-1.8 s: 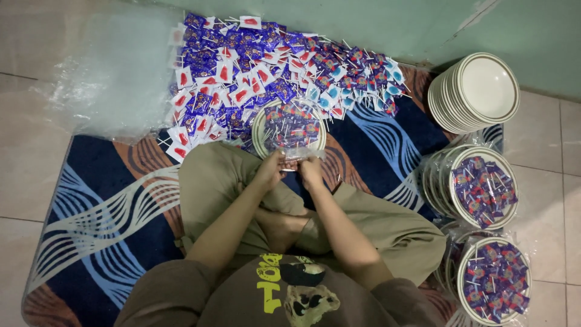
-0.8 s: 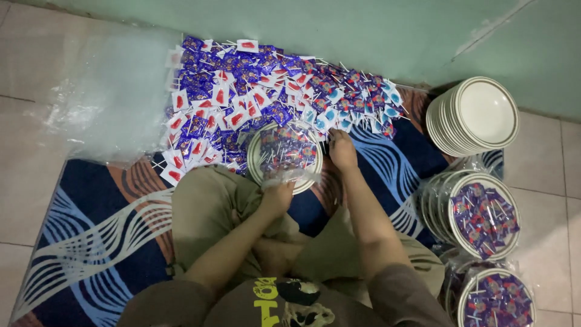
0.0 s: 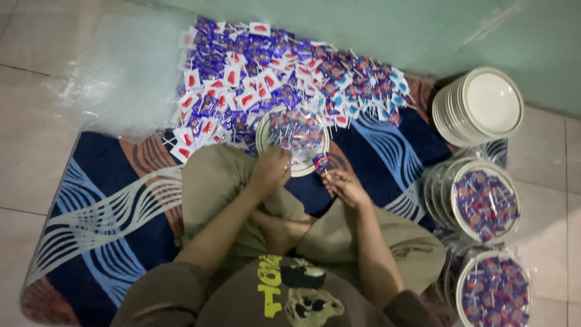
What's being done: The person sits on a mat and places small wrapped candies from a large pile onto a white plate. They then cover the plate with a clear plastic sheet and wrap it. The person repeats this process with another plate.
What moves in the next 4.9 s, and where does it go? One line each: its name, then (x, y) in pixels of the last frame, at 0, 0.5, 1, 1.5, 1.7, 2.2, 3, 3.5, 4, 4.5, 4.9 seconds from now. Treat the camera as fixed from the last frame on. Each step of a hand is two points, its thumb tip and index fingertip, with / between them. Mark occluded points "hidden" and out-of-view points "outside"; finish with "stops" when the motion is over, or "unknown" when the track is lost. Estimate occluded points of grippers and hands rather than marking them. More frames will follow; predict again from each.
purple wrapped lollipop: (320, 163) (296, 169) (286, 165) hidden hidden hidden hidden hidden hidden hidden hidden
purple wrapped lollipop: hidden hidden hidden hidden hidden (349, 110) (342, 149) (309, 165) hidden hidden hidden
left hand: (291, 166)/(290, 156) (277, 167)/(273, 159) (271, 156)/(268, 147) (283, 174)/(272, 153) (283, 176)/(278, 149) (285, 172)/(280, 152) (288, 170)/(279, 155) stops
right hand: (326, 177)/(323, 174) (295, 165)/(296, 161) (279, 158)/(283, 162) (352, 156)/(347, 157) (347, 128)/(348, 121) (344, 119)/(351, 107) (348, 173)/(346, 162) (313, 172)/(310, 171) (295, 165)/(293, 172) (346, 142)/(349, 131) (346, 142)/(346, 134)

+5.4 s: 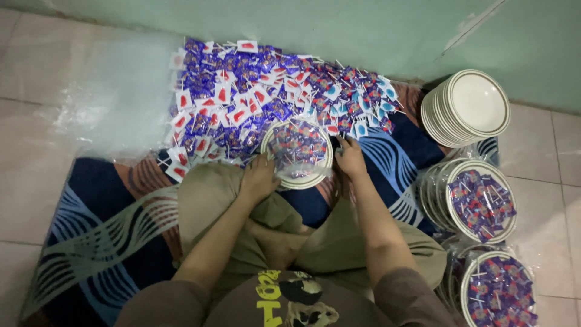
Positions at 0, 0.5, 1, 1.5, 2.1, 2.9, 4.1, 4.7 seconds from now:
purple wrapped lollipop: (338, 150) (339, 151) (341, 150) (297, 190) (296, 178) (296, 174) hidden hidden
right hand: (337, 151)/(338, 136) (348, 138)/(345, 134) (348, 159)/(347, 153) (316, 198)/(312, 193) (305, 186)/(302, 185) (304, 188)/(297, 188) (342, 180)/(335, 183) (336, 175)/(334, 160)

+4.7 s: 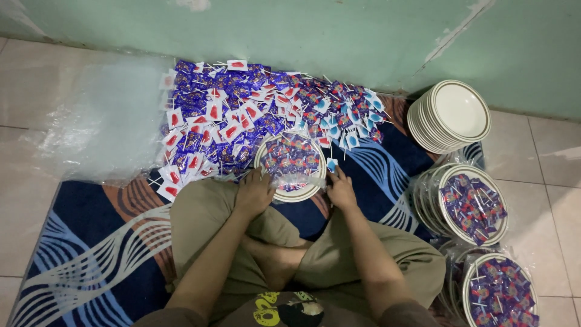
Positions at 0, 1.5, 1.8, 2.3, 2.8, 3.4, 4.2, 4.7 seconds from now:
purple wrapped lollipop: (331, 165) (290, 187) (290, 186) hidden hidden hidden hidden hidden
purple wrapped lollipop: hidden hidden hidden hidden hidden hidden (309, 188) (290, 188)
right hand: (330, 187)/(327, 173) (290, 180)/(291, 177) (290, 181)/(291, 179) (290, 189)/(293, 187) (284, 190)/(288, 191) (332, 167)/(337, 153) (316, 208)/(312, 202) (304, 189)/(302, 188)

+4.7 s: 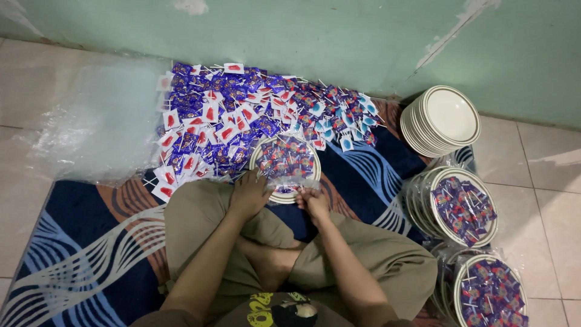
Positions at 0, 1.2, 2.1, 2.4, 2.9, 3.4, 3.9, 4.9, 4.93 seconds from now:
purple wrapped lollipop: (346, 144) (346, 144) (315, 199) (292, 192) hidden hidden hidden hidden hidden
purple wrapped lollipop: hidden hidden hidden hidden hidden hidden (337, 144) (293, 188) (294, 187)
right hand: (300, 191)/(298, 190) (333, 159)/(337, 148) (326, 194)/(324, 194) (296, 195)/(296, 187) (284, 195)/(286, 188) (327, 156)/(329, 143) (339, 159)/(339, 158) (307, 190)/(309, 189) (307, 189)/(309, 189)

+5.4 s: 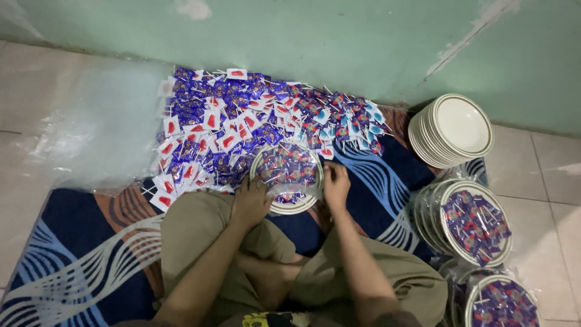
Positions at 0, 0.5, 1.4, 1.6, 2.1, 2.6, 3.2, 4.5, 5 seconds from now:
purple wrapped lollipop: hidden (327, 153) (295, 199) (293, 198) hidden hidden hidden hidden hidden
purple wrapped lollipop: hidden hidden hidden hidden hidden (341, 145) (318, 202) hidden hidden
purple wrapped lollipop: hidden hidden hidden hidden hidden hidden (341, 151) (342, 151) (330, 179)
left hand: (272, 196)/(263, 187) (271, 196)/(263, 187) (271, 197)/(263, 192) (272, 197)/(262, 192) (273, 197)/(263, 188) (276, 207)/(263, 189) (272, 202)/(263, 185) (292, 217)/(298, 198) (295, 221)/(297, 199)
right hand: (327, 166)/(327, 164) (327, 151)/(325, 149) (305, 206)/(306, 204) (303, 203)/(304, 193) (340, 167)/(342, 164) (342, 152)/(339, 149) (331, 217)/(327, 209) (328, 177)/(338, 163) (337, 196)/(338, 193)

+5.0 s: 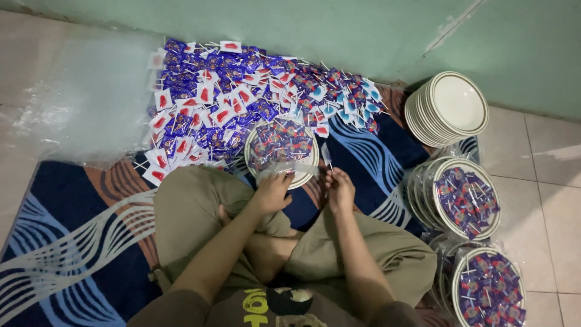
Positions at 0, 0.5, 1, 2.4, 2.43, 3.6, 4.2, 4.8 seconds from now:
purple wrapped lollipop: (326, 155) (303, 179) hidden hidden hidden hidden hidden hidden
right hand: (332, 173)/(333, 170) (300, 196)/(300, 190) (301, 183)/(297, 180) (334, 161)/(334, 157) (335, 164)/(335, 161) (297, 190)/(298, 186) (294, 191)/(299, 177) (321, 167)/(317, 163)

